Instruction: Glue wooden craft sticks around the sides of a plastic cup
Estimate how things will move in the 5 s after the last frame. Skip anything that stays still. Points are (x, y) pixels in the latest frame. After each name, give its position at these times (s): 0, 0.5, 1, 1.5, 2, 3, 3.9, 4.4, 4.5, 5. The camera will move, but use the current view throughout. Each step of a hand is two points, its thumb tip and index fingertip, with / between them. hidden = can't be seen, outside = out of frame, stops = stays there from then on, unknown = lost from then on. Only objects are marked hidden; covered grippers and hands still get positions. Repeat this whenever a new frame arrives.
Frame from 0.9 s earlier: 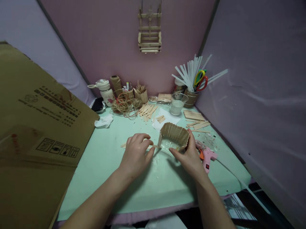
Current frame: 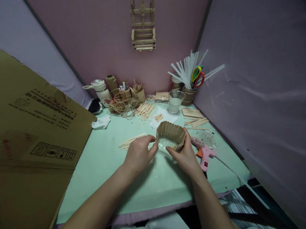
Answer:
wooden craft stick: (154, 144) (159, 145) (158, 146) (161, 149) (158, 148) (159, 147) (158, 147) (162, 146) stops
left hand: (155, 142)/(156, 143) (157, 145)/(158, 145) (152, 136)/(163, 133) (161, 139)/(168, 138) (161, 140)/(165, 141) (161, 141)/(165, 141) (160, 154)/(162, 123) (165, 156)/(168, 130) (165, 156)/(168, 131) (165, 156)/(168, 133)
right hand: (167, 145)/(183, 127) (161, 144)/(161, 146) (163, 141)/(164, 144) (167, 143)/(169, 146) (163, 142)/(167, 145) stops

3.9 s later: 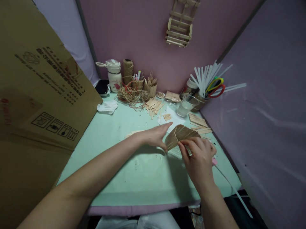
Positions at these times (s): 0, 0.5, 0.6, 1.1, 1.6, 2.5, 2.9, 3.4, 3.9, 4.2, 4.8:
left hand: (168, 153)/(174, 122) (173, 155)/(178, 131) (173, 155)/(178, 132) (173, 155)/(177, 133) (173, 155)/(177, 133) (171, 153)/(179, 131) (172, 154)/(178, 132) (171, 154)/(177, 132) (173, 154)/(179, 131) (176, 152)/(181, 130) (169, 155)/(177, 131)
right hand: (180, 141)/(181, 144) (181, 141)/(180, 143) (180, 141)/(181, 144) (179, 141)/(181, 144) (180, 143)/(182, 141) (186, 149)/(189, 143) (181, 142)/(179, 143) (182, 142)/(180, 145) (182, 142)/(180, 144) (181, 142)/(180, 144) (191, 157)/(206, 145)

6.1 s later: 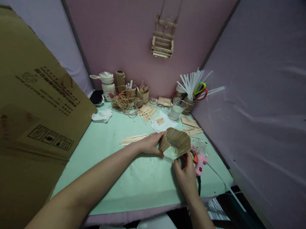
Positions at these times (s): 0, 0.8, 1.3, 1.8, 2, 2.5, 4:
wooden craft stick: (166, 148) (166, 145) (165, 142) (164, 141) (164, 141) hidden hidden
left hand: (164, 157)/(169, 134) (165, 154)/(170, 132) (164, 150)/(171, 129) (166, 149)/(171, 124) (164, 151)/(171, 128) (160, 143)/(166, 133) (131, 147)/(132, 149)
right hand: (175, 158)/(182, 145) (175, 158)/(182, 146) (175, 158)/(183, 146) (180, 151)/(190, 138) (177, 152)/(187, 138) (172, 156)/(184, 143) (168, 155)/(180, 142)

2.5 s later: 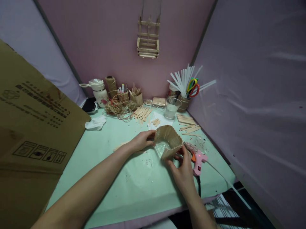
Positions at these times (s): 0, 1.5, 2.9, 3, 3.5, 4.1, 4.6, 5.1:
pink hot glue gun: (198, 158) (198, 158) (215, 157) (217, 157) (180, 176) (160, 173) (162, 171) (150, 169)
wooden craft stick: hidden (138, 153) (139, 154) (139, 154) (140, 160) (137, 162) (134, 158) (132, 160)
left hand: (155, 146)/(161, 134) (126, 152)/(128, 154) (135, 148)/(135, 153) (135, 149)/(135, 154) (133, 161)/(139, 157) (129, 162)/(130, 167) (127, 163)/(129, 159) (121, 165)/(123, 166)

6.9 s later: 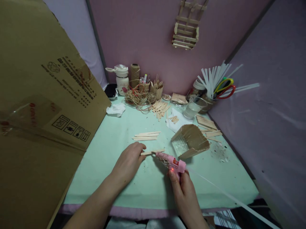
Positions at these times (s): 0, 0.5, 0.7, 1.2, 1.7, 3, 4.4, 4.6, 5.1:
pink hot glue gun: (172, 163) (175, 163) (176, 163) (178, 162) (223, 172) (226, 164) stops
wooden craft stick: (152, 153) (151, 152) (151, 153) (151, 152) (155, 151) (174, 151) (183, 153) (180, 150) (178, 147)
left hand: (143, 154)/(145, 151) (142, 154)/(145, 152) (142, 154)/(145, 151) (142, 153)/(145, 151) (143, 152)/(145, 151) (170, 151)/(172, 156) (180, 137)/(181, 144) stops
right hand: (171, 169)/(169, 165) (173, 170)/(172, 164) (175, 169)/(173, 165) (176, 168)/(174, 162) (220, 176)/(212, 169) (199, 172)/(198, 166) (193, 154)/(194, 157) (190, 149)/(190, 151) (186, 145)/(186, 148)

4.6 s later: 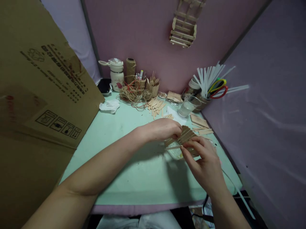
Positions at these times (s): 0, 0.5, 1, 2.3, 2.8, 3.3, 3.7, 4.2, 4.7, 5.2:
left hand: (174, 135)/(176, 142) (174, 137)/(175, 141) (175, 138)/(177, 141) (174, 136)/(175, 141) (170, 140)/(182, 123) (169, 150)/(180, 135) (169, 150)/(178, 136) (168, 150)/(178, 136) (168, 150)/(178, 136) (169, 152)/(181, 134)
right hand: (184, 147)/(183, 149) (180, 143)/(180, 146) (179, 142)/(179, 145) (179, 140)/(181, 143) stops

